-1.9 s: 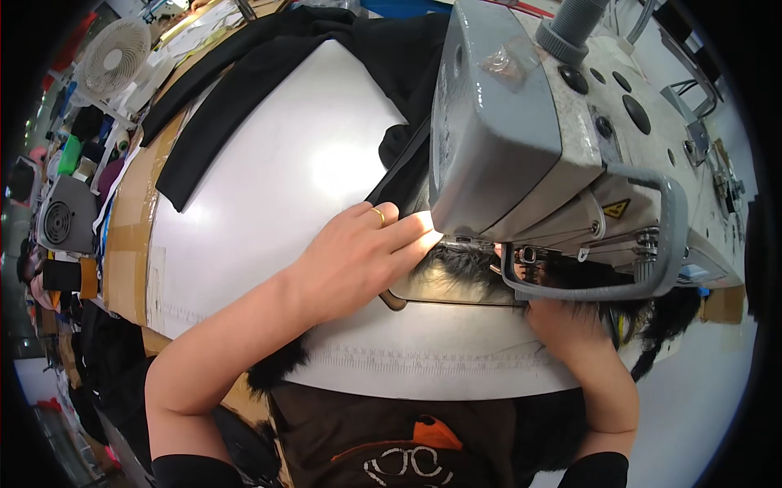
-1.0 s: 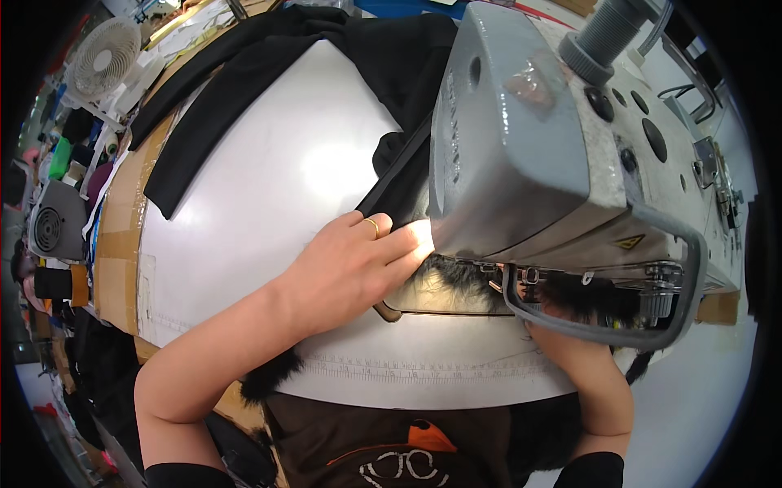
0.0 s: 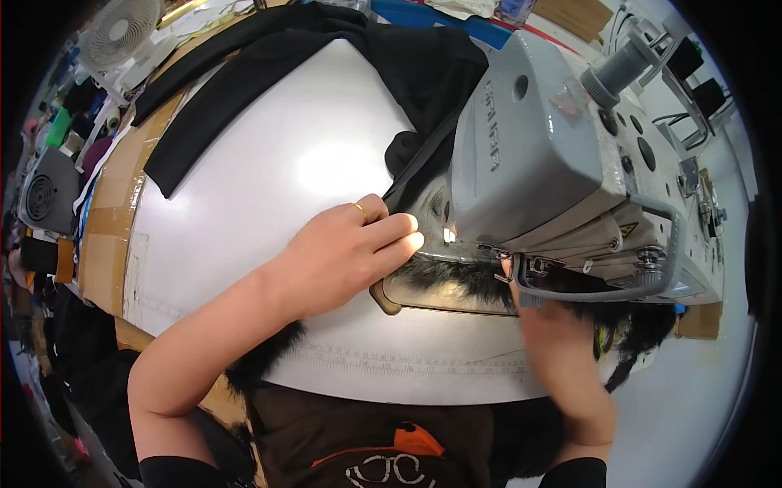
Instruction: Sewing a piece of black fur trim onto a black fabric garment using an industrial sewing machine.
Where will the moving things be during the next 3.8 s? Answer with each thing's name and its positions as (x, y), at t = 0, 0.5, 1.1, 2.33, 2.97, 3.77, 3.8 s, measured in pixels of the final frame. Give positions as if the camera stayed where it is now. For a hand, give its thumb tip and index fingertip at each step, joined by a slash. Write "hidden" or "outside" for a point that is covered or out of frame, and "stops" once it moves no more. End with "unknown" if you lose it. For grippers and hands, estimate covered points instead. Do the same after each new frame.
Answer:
black fur-edged garment: (430, 91) (431, 90) (419, 80) (429, 93) (436, 93) (422, 85) (420, 84)
narrow black fur strip: (266, 354) (267, 349) (272, 363) (269, 368) (280, 360) (262, 332) (260, 329)
left hand: (384, 259)/(410, 241) (382, 251)/(404, 234) (394, 266)/(419, 248) (399, 267)/(404, 258) (398, 264)/(428, 244) (362, 255)/(389, 238) (361, 255)/(388, 236)
right hand: (533, 306)/(516, 269) (496, 274)/(488, 251) (519, 290)/(518, 285) (535, 285)/(545, 280) (516, 293)/(493, 274) (470, 289)/(463, 262) (464, 291)/(459, 264)

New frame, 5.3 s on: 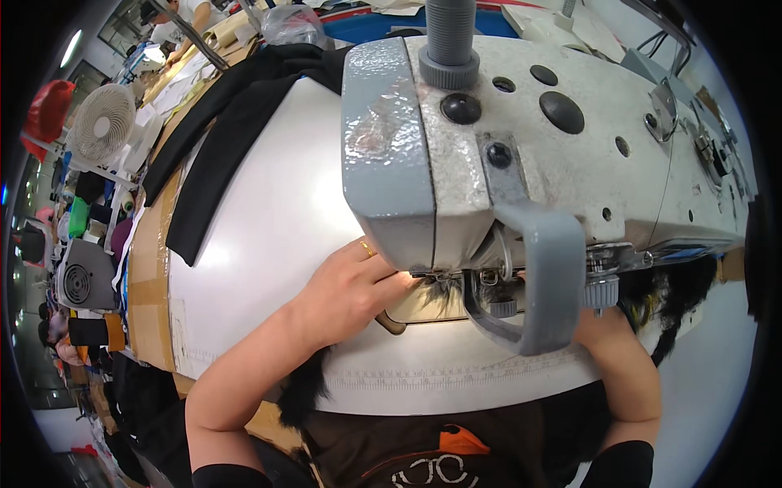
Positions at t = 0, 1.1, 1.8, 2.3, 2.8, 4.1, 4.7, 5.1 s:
black fur-edged garment: (325, 68) (333, 72) (347, 99) (316, 127) (295, 119) (280, 179) (304, 166) (298, 85)
narrow black fur strip: (303, 384) (306, 382) (302, 390) (311, 392) (315, 388) (312, 381) (308, 375) (281, 326)
green and yellow scissors: (636, 314) (636, 314) (636, 314) (636, 314) (616, 316) (428, 372) (427, 362) (481, 424)
left hand: (391, 294)/(402, 280) (388, 291)/(397, 280) (396, 279)/(408, 266) (400, 289)/(409, 275) (396, 276)/(393, 273) (386, 276)/(378, 271) (377, 273)/(369, 266) (301, 210)/(300, 213)
right hand: (544, 284)/(515, 258) (542, 284)/(530, 250) (533, 284)/(516, 258) (554, 344)/(539, 329) (621, 338)/(647, 292) (420, 369)/(403, 346) (404, 371)/(396, 354) (479, 440)/(471, 411)

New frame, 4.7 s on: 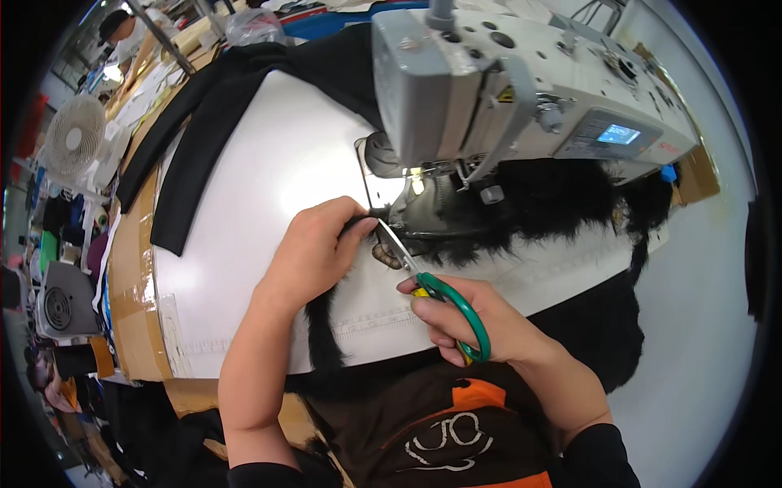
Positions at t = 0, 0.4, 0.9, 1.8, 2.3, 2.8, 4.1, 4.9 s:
black fur-edged garment: (348, 79) (351, 27) (351, 27) (351, 27) (351, 27) (347, 45) (340, 71) (349, 70)
narrow black fur strip: (321, 329) (275, 297) (344, 381) (634, 227) (642, 231) stops
green and yellow scissors: (433, 293) (498, 350) (592, 264) (604, 239) stops
left hand: (369, 224)/(360, 220) (288, 182)/(286, 188) (361, 250)/(363, 253) (601, 309)/(600, 282) (496, 348)/(504, 328) (365, 216)/(403, 204) (393, 225)/(410, 213) (394, 225)/(408, 211)
right hand: (415, 302)/(400, 296) (499, 364)/(481, 342) (588, 272)/(596, 242) (666, 148)/(662, 151) (671, 199)/(664, 195) (416, 301)/(412, 266) (438, 248)/(440, 243) (449, 229)/(432, 210)

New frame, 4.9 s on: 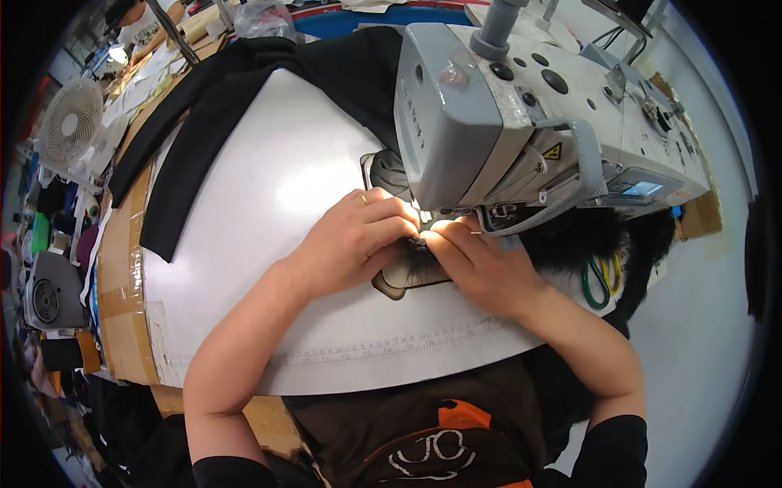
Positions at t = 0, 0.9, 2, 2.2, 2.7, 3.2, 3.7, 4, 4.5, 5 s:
black fur-edged garment: (367, 88) (370, 80) (368, 87) (352, 78) (314, 54) (346, 70) (352, 79) (368, 83) (368, 84) (375, 84)
left hand: (393, 248)/(409, 237) (389, 285)/(410, 254) (398, 277)/(416, 254) (400, 265)/(412, 244) (400, 260)/(407, 245) (403, 256)/(402, 247) (406, 249)/(399, 241) (402, 250)/(414, 231) (402, 250)/(414, 232) (406, 241)/(409, 232)
right hand: (449, 257)/(435, 237) (442, 283)/(435, 257) (448, 277)/(438, 256) (448, 275)/(436, 245) (452, 262)/(439, 246) (458, 259)/(451, 245) (469, 258)/(457, 241) (469, 263)/(453, 239) (469, 249)/(456, 232) (462, 242)/(447, 224)

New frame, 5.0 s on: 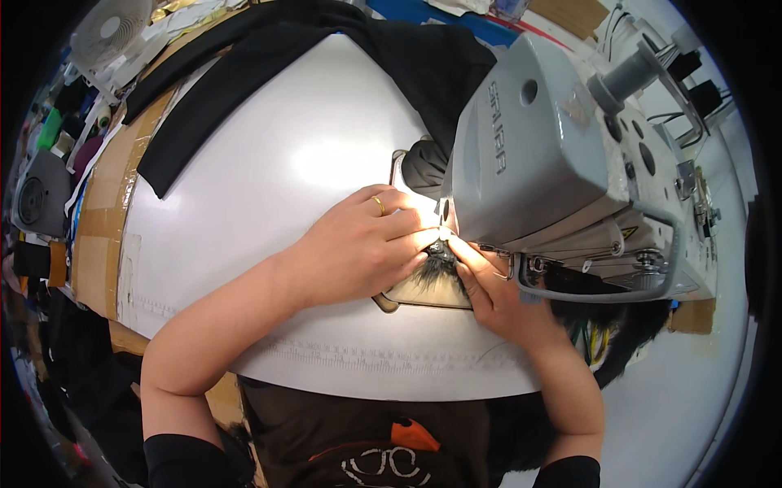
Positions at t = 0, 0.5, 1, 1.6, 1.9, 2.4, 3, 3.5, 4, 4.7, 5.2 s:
left hand: (413, 254)/(419, 246) (463, 268)/(462, 268) (424, 247)/(421, 242) (424, 237)/(416, 235) (425, 242)/(418, 240) (427, 257)/(462, 240) (428, 263)/(438, 258) (422, 374)/(424, 367) (413, 347)/(428, 345) (419, 298)/(445, 294) (424, 267)/(462, 257)
right hand: (465, 271)/(456, 249) (465, 273)/(458, 251) (474, 265)/(469, 243) (474, 256)/(478, 235) (462, 241)/(471, 226) (466, 266)/(465, 257) (470, 252)/(465, 248) (458, 280)/(451, 287) (440, 229)/(419, 240) (470, 254)/(463, 249) (475, 298)/(463, 287)

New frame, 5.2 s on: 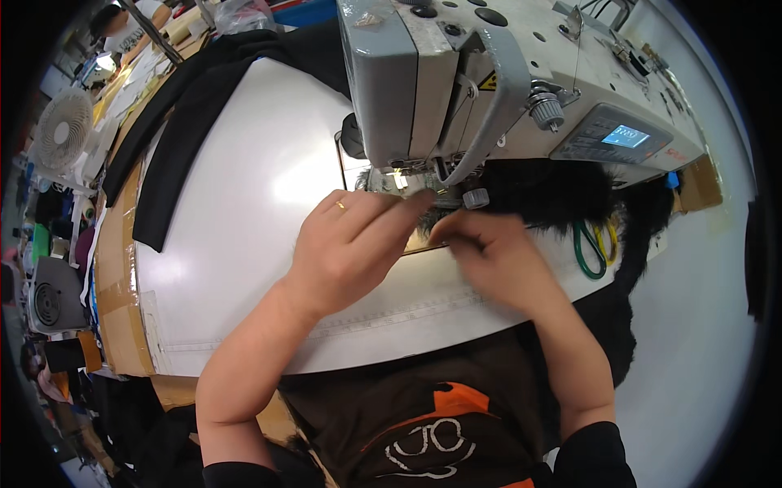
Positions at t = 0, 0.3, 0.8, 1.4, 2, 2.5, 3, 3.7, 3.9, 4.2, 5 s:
black fur-edged garment: (320, 61) (320, 61) (320, 61) (320, 61) (320, 61) (320, 61) (320, 61) (320, 61) (320, 61) (320, 61) (324, 78)
green and yellow scissors: (594, 244) (594, 244) (594, 244) (594, 244) (594, 244) (594, 245) (590, 337) (606, 283) (597, 250) (572, 230) (572, 230)
left hand: (394, 221)/(420, 196) (383, 206)/(399, 185) (405, 218)/(432, 181) (390, 218)/(401, 180) (426, 268)/(462, 252) (427, 269)/(438, 263) (425, 273)/(434, 267) (400, 237)/(407, 229) (383, 215)/(385, 206) (383, 193)/(379, 187) (389, 200)/(381, 200)
right hand: (458, 234)/(442, 227) (434, 242)/(418, 236) (529, 199)/(527, 189) (597, 225)/(598, 213) (537, 349)/(523, 349) (602, 265)/(613, 221) (586, 354)/(588, 314) (593, 288)/(610, 262) (591, 256)/(604, 233) (520, 250)/(507, 225) (450, 226)/(437, 214)

